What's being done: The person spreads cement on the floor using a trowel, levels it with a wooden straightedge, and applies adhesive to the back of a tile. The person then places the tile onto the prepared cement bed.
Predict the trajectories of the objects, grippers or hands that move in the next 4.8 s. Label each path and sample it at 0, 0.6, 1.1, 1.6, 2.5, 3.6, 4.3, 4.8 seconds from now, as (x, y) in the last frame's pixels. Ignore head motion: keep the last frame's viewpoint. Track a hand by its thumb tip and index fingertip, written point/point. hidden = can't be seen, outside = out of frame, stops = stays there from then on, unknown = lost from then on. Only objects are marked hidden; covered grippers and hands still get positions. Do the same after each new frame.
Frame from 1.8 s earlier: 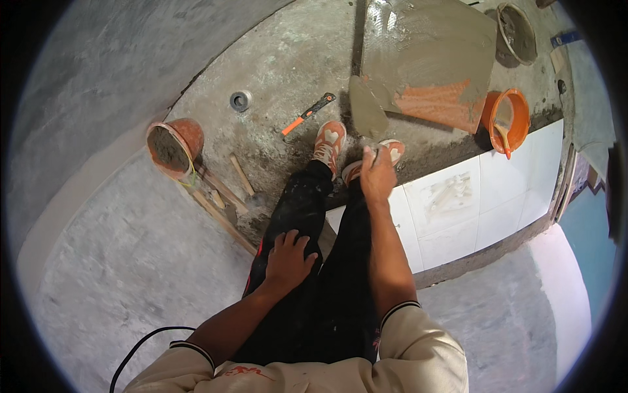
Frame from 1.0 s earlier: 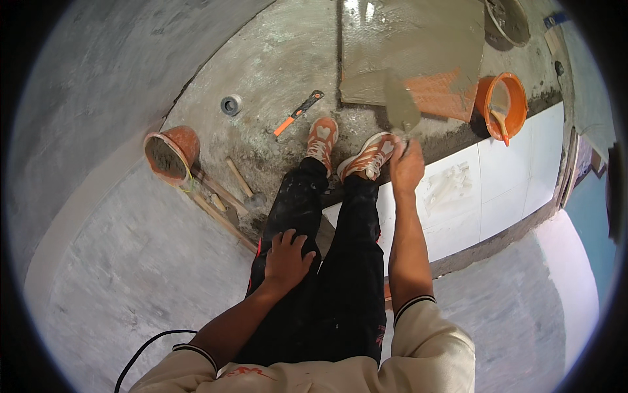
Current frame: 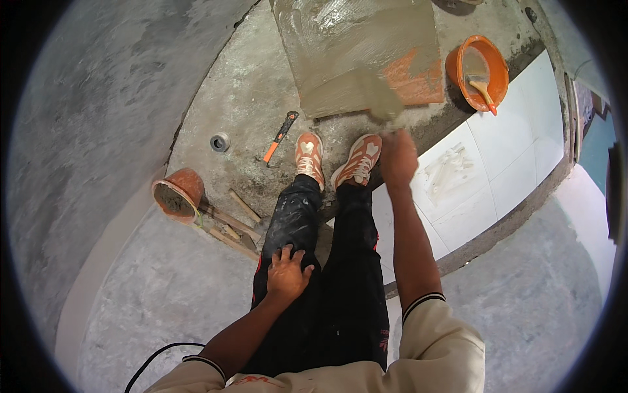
wooden-handled steel trowel: (386, 104) (381, 133) (422, 103) outside outside (446, 121) (418, 145) (432, 118)
left hand: (310, 267)/(301, 251) (311, 266)/(302, 251) (307, 257)/(295, 241) (321, 222)/(300, 215) (349, 238)/(324, 228) (318, 222)/(307, 206) (331, 237)/(326, 227) (303, 238)/(286, 209)
right hand: (385, 134)/(395, 134) (382, 158)/(384, 161) (416, 131)/(425, 132) (492, 16)/(495, 20) outside/(471, 1) (430, 142)/(438, 141) (393, 161)/(392, 160) (432, 144)/(437, 147)

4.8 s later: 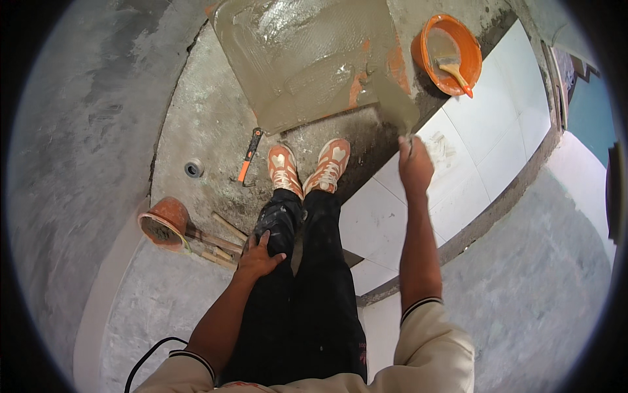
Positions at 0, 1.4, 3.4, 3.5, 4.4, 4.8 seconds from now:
wooden-handled steel trowel: (400, 112) (312, 131) (338, 63) (328, 55) outside outside
left hand: (285, 255)/(264, 228) (295, 252)/(273, 228) (294, 257)/(272, 232) (295, 257)/(273, 231) (303, 250)/(279, 230) (301, 251)/(278, 230)
right hand: (403, 140)/(410, 142) (330, 159)/(337, 158) (355, 74)/(342, 82) (345, 67)/(334, 77) outside/(309, 0) (364, 6)/(370, 24)

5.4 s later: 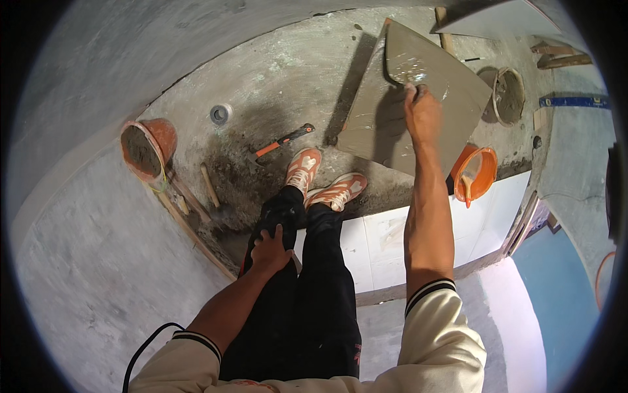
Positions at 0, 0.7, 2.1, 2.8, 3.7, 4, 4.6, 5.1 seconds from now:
wooden-handled steel trowel: (404, 69) (402, 63) (332, 171) (358, 169) (353, 135) (405, 151) (381, 183) (436, 212)
left hand: (292, 253)/(277, 224) (289, 252)/(275, 224) (287, 252)/(274, 224) (286, 253)/(272, 224) (288, 252)/(273, 225) (287, 252)/(272, 224) (280, 249)/(268, 218) (279, 235)/(264, 213)
right hand: (407, 82)/(413, 90) (412, 82)/(412, 99) (344, 190)/(330, 197) (354, 194)/(356, 194) (366, 152)/(356, 161) (398, 169)/(391, 175) (382, 198)/(371, 197) (439, 227)/(432, 230)

